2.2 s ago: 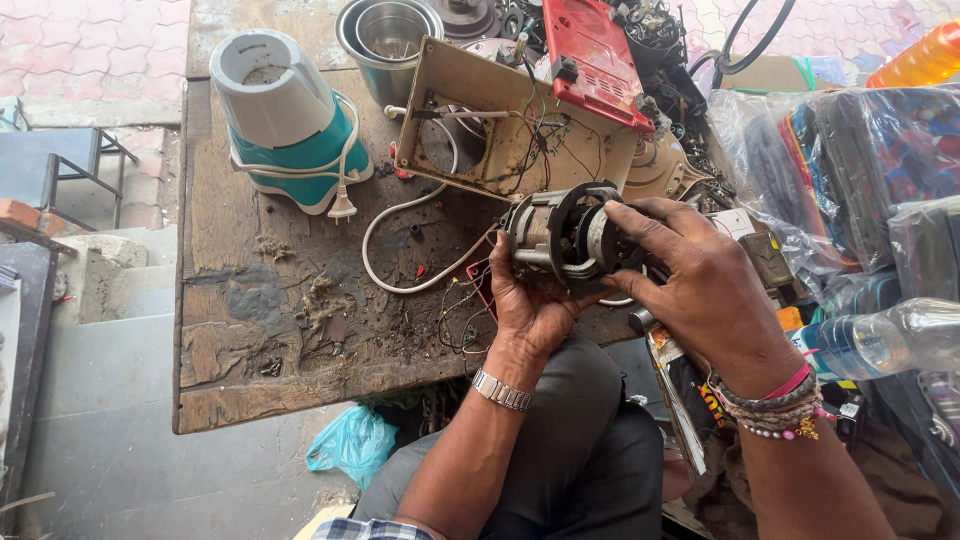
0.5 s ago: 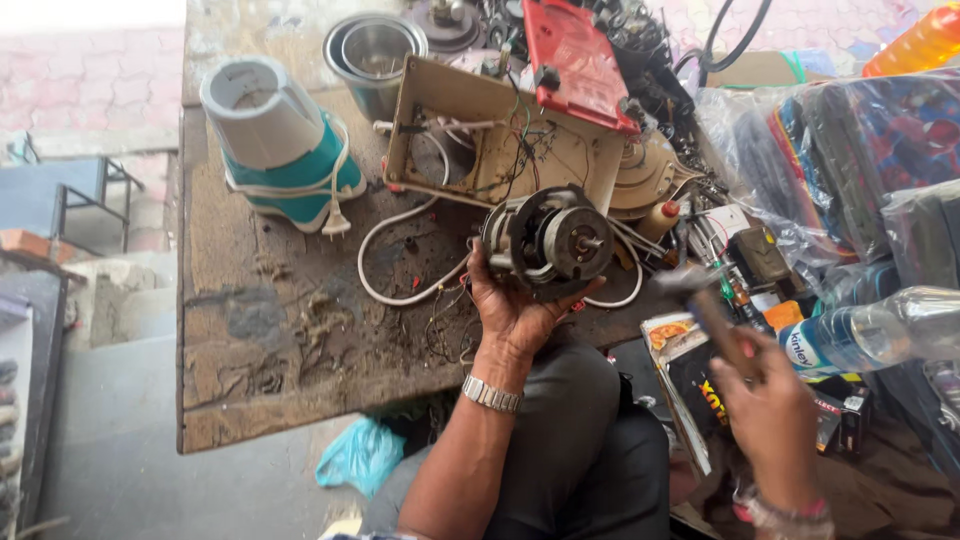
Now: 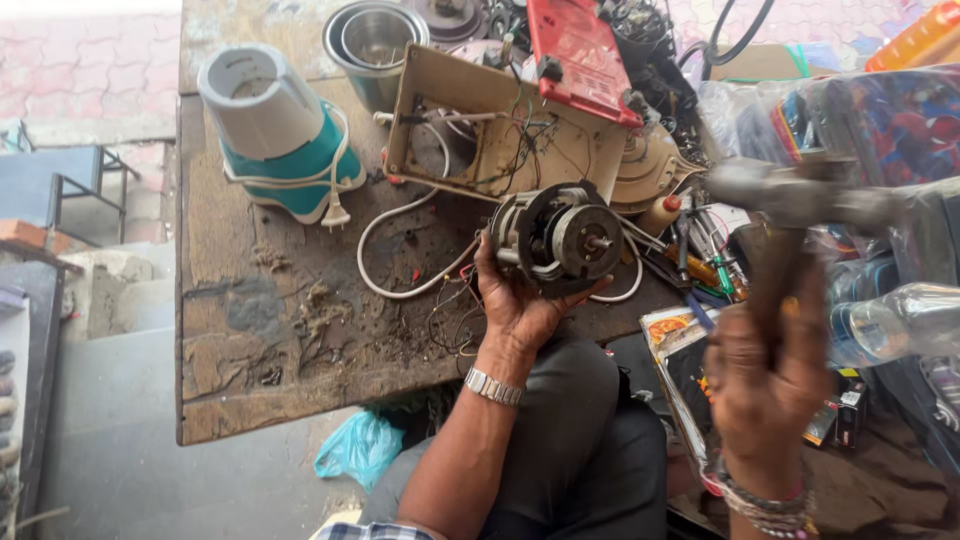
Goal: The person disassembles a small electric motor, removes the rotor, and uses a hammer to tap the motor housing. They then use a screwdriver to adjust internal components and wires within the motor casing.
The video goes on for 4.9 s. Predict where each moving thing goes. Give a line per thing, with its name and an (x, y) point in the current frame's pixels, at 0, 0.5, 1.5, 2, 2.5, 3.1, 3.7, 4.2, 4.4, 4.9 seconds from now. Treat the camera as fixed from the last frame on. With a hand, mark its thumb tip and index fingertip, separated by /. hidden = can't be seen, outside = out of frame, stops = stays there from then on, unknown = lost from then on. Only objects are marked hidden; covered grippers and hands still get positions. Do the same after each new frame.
grey metal electric motor: (555, 237) (553, 239) (557, 236) (564, 251) (575, 257) (565, 256) (520, 237) (464, 228) (458, 225) (456, 226)
wooden-handled ball-peen hammer: (783, 247) (674, 308) (718, 339) hidden hidden (711, 344) stops
red square plastic motor mount: (474, 282) (474, 282) (474, 282) (474, 282) (474, 282) (474, 282) (474, 282) (474, 282) (507, 304) (507, 303)
left hand: (480, 237)/(539, 209) (482, 239)/(542, 211) (484, 236)/(527, 218) (505, 251)/(542, 239) (523, 265)/(553, 246) (509, 264)/(544, 240) (466, 244)/(487, 225) (429, 235)/(402, 203) stops
right hand: (731, 318)/(795, 257) (667, 373)/(706, 319) (726, 380)/(721, 342) (614, 305)/(641, 232) (609, 307)/(649, 232) (609, 278)/(658, 219) (634, 271)/(663, 240) (539, 305)/(547, 275) (516, 298)/(519, 266) (524, 290)/(533, 275)

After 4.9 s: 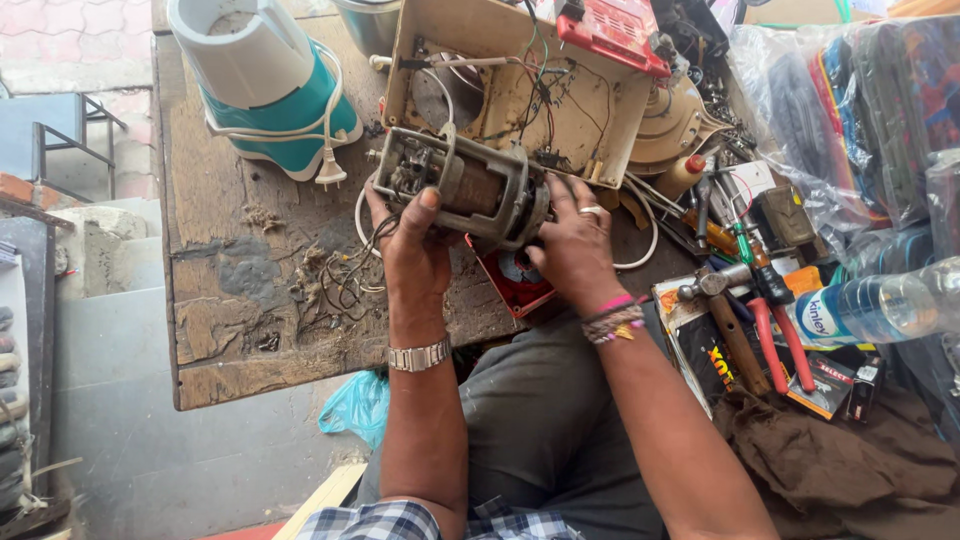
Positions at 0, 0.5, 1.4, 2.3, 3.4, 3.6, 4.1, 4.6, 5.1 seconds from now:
grey metal electric motor: (462, 187) (507, 211) (553, 212) (561, 229) (543, 231) (539, 234) (561, 224) stops
red square plastic motor mount: (516, 274) (530, 286) (544, 283) (562, 291) (537, 268) (532, 272) (558, 266) stops
left hand: (429, 198)/(398, 161) (527, 228)/(463, 156) (562, 252)/(506, 161) (568, 273)/(529, 177) (478, 287)/(467, 274) (483, 277)/(475, 248) (409, 284)/(381, 288) (520, 251)/(520, 237) (509, 251)/(519, 238)
right hand: (534, 258)/(544, 242) (581, 252)/(562, 219) (588, 279)/(566, 238) (648, 272)/(646, 246) (764, 298)/(709, 263) (861, 295)/(805, 240) (522, 309)/(523, 293) (509, 313)/(511, 300) (510, 316)/(510, 301)

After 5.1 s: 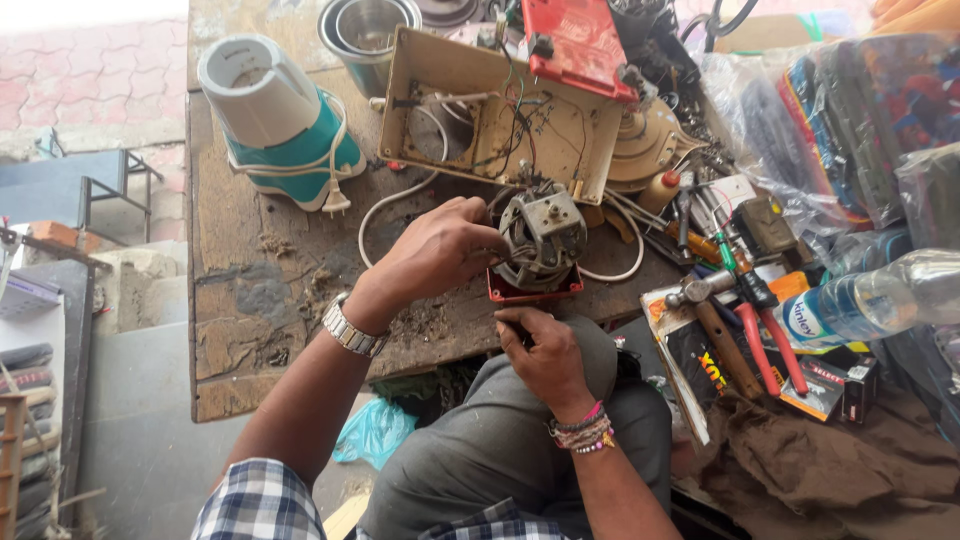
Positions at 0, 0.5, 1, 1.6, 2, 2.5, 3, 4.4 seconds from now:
left hand: (495, 264)/(504, 252) (370, 164)/(374, 163) (472, 222)/(472, 210) (498, 242)/(486, 240) (416, 209)/(402, 232) (524, 258)/(519, 245) (525, 261)/(527, 244) (521, 288)/(515, 241)
right hand: (501, 326)/(501, 313) (500, 321)/(501, 310) (500, 321)/(502, 310) (502, 325)/(502, 313) (499, 324)/(501, 312) (500, 325)/(502, 314) (499, 328)/(500, 315) (542, 301)/(555, 292)

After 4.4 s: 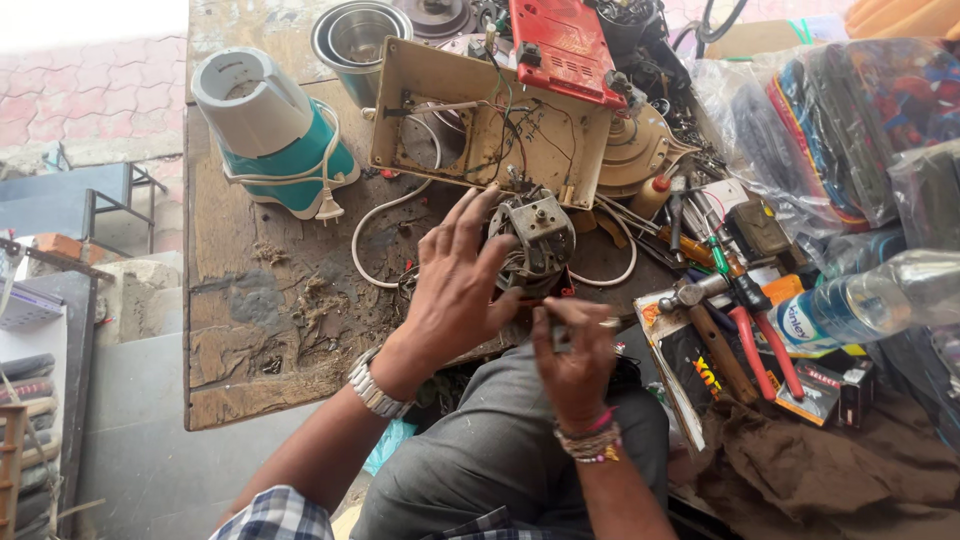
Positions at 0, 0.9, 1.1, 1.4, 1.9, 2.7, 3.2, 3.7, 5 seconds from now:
left hand: (515, 293)/(508, 245) (516, 280)/(521, 269) (512, 281)/(516, 275) (515, 282)/(518, 275) (534, 264)/(516, 264) (468, 214)/(462, 206) (527, 248)/(511, 179) (543, 240)/(532, 184) (541, 236)/(527, 183)
right hand: (536, 305)/(549, 296) (547, 279)/(541, 251) (553, 281)/(544, 261) (555, 278)/(560, 262) (546, 323)/(548, 314) (619, 280)/(613, 279) (580, 315)/(572, 285) (471, 274)/(548, 259) (585, 286)/(561, 268)

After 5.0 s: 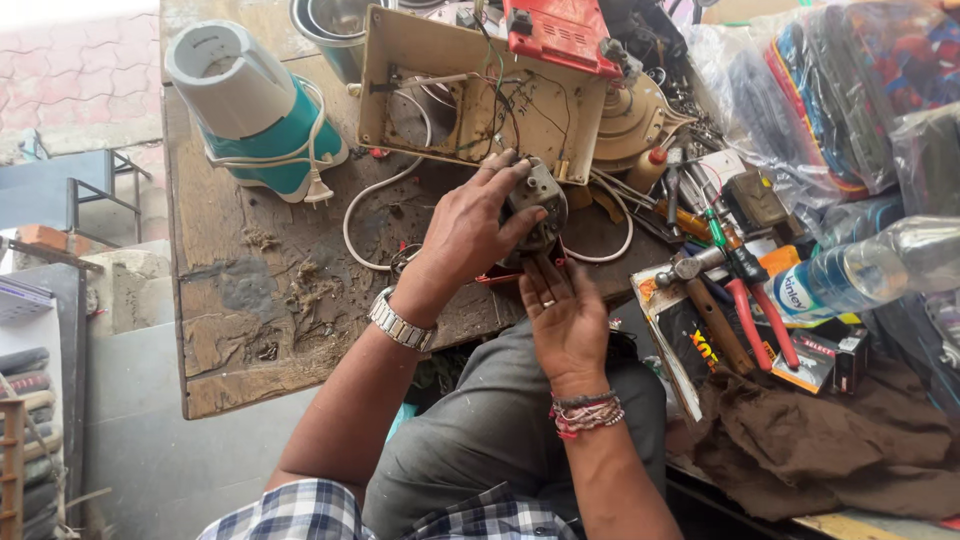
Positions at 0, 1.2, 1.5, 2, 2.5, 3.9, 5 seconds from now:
red square plastic motor mount: (519, 262) (519, 260) (519, 260) (515, 269) (520, 264) hidden (509, 241)
left hand: (538, 215)/(523, 161) (421, 312)/(403, 251) (337, 289)/(335, 279) (491, 254)/(496, 231) (496, 276)/(490, 249) (555, 254)/(499, 175) (303, 308)/(299, 302)
right hand: (585, 265)/(560, 248) (418, 320)/(398, 263) (425, 355)/(421, 335) (538, 274)/(537, 254) (542, 273)/(584, 238) (520, 269)/(576, 223) (539, 271)/(578, 217)

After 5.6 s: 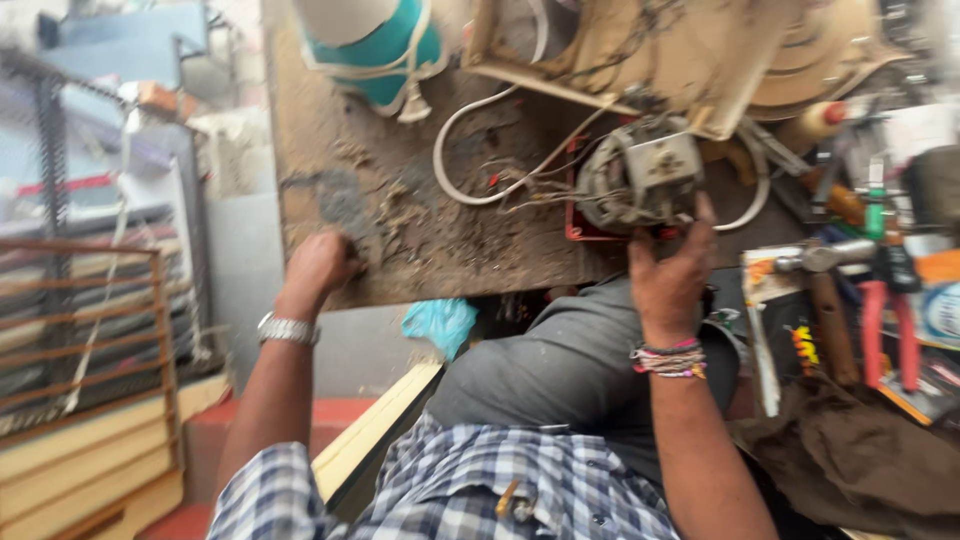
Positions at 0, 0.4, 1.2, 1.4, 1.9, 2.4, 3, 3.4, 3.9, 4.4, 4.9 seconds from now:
grey metal electric motor: (641, 177) (640, 185) (631, 206) (631, 206) (631, 206) (631, 206) (631, 206) (631, 206) (642, 205) (638, 208) (646, 203)
red square plastic motor mount: (618, 214) (620, 224) (614, 243) stops
left hand: (363, 264)/(351, 256) (370, 268)/(358, 262) (496, 192)/(502, 177) (576, 203)/(574, 157) (579, 217)/(576, 175) (563, 216)/(567, 211) (388, 170)/(368, 176) (565, 227)/(543, 125) (621, 255)/(638, 172) (613, 252)/(634, 172) (615, 249)/(635, 168)
right hand: (640, 234)/(701, 192) (644, 236)/(697, 197) (855, 229)/outside (670, 237)/(714, 188) (603, 233)/(621, 189) (581, 239)/(582, 225) (715, 230)/(721, 221) (684, 219)/(686, 205) (693, 221)/(701, 189) (680, 228)/(681, 201) (698, 227)/(713, 198)

